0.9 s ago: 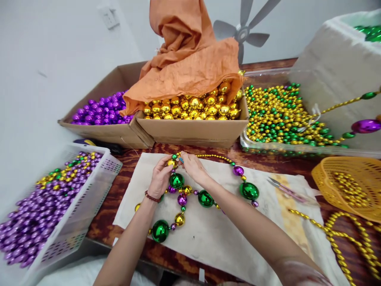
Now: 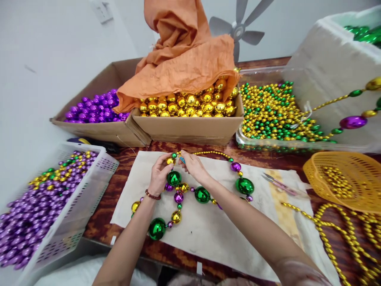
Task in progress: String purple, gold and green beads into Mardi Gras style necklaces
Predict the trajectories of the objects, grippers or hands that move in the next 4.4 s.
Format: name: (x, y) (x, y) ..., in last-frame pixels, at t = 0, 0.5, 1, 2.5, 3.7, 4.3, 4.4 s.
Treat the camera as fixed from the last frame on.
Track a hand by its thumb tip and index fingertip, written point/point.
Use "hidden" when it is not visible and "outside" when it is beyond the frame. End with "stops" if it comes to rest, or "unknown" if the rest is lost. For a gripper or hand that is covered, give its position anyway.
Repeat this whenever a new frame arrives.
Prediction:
purple, gold and green bead necklace: (187, 188) (187, 190) (186, 191) (182, 194) stops
left hand: (174, 165)/(171, 155) (176, 167)/(170, 159) (178, 167)/(170, 159) (158, 167)/(163, 166) (162, 163)/(167, 165) stops
right hand: (181, 150)/(178, 165) (184, 152)/(181, 167) (185, 152)/(181, 168) (167, 157)/(174, 164) (170, 158)/(178, 160) stops

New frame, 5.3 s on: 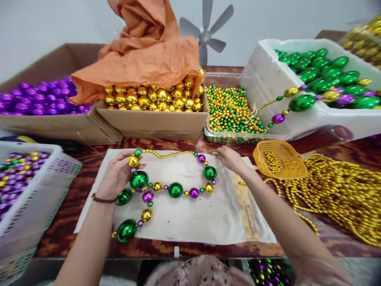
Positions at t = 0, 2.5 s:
purple, gold and green bead necklace: (164, 188) outside
blue and orange lighter: (216, 153) (222, 160)
left hand: (129, 158)/(132, 154) (250, 280)/(236, 244)

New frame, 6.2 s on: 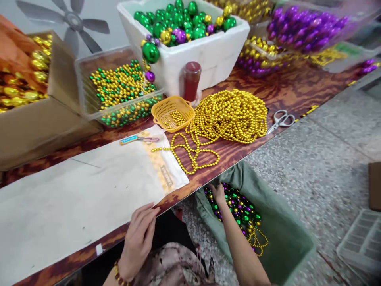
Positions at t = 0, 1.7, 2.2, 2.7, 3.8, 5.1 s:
long gold bead strand: (223, 119) hidden hidden (177, 142) (180, 144) (185, 145)
left hand: (153, 219)/(161, 210) outside/(6, 206) outside/(0, 213) outside (91, 180)/(96, 181) (109, 182)/(110, 181)

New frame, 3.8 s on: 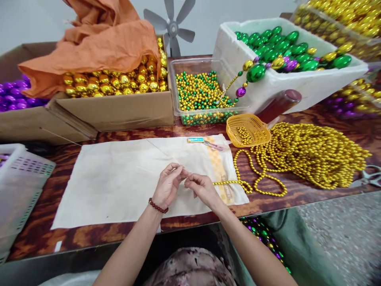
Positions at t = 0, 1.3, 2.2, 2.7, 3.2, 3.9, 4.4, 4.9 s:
long gold bead strand: (262, 163) (261, 165) (261, 164) (260, 165) (255, 165) (253, 165) stops
left hand: (185, 168)/(181, 169) (193, 174)/(188, 173) (202, 172)/(195, 169) (204, 174)/(202, 175) (191, 171)/(191, 171) (183, 170)/(185, 173) stops
right hand: (186, 183)/(185, 186) (203, 170)/(199, 166) (199, 174)/(195, 175) (214, 170)/(213, 174) (193, 173)/(186, 165) (189, 169)/(185, 171) (184, 165)/(184, 168) (193, 156)/(194, 160)

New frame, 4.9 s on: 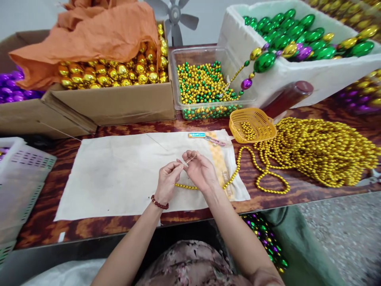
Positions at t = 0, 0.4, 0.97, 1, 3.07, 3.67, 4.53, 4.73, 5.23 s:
long gold bead strand: (255, 160) (257, 162) (264, 169) (265, 169) (184, 223) (168, 221) (164, 220) (183, 208) (191, 207)
left hand: (185, 165)/(185, 169) (187, 170)/(188, 174) (171, 161)/(172, 163) (170, 160)/(170, 162) (83, 191)/(75, 201) (63, 233)/(53, 246) (63, 237)/(50, 253) (62, 236)/(50, 250) (62, 236)/(51, 249)
right hand: (194, 152)/(195, 156) (194, 154)/(196, 159) (172, 174)/(169, 172) (171, 174)/(168, 174) (200, 230)/(195, 212) (153, 223)/(154, 221) (156, 227)/(156, 226) (158, 224)/(156, 225) (159, 225)/(158, 221)

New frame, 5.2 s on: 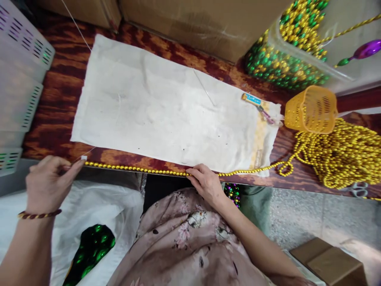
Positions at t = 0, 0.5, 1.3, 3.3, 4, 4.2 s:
long gold bead strand: (244, 172) (278, 170) outside outside stops
short gold bead strand: hidden hidden (237, 132) (111, 32) stops
right hand: (189, 176)/(186, 172) (212, 155)/(205, 153) (311, 139)/(302, 143) outside (268, 111)/(268, 111) (263, 112)/(265, 111)

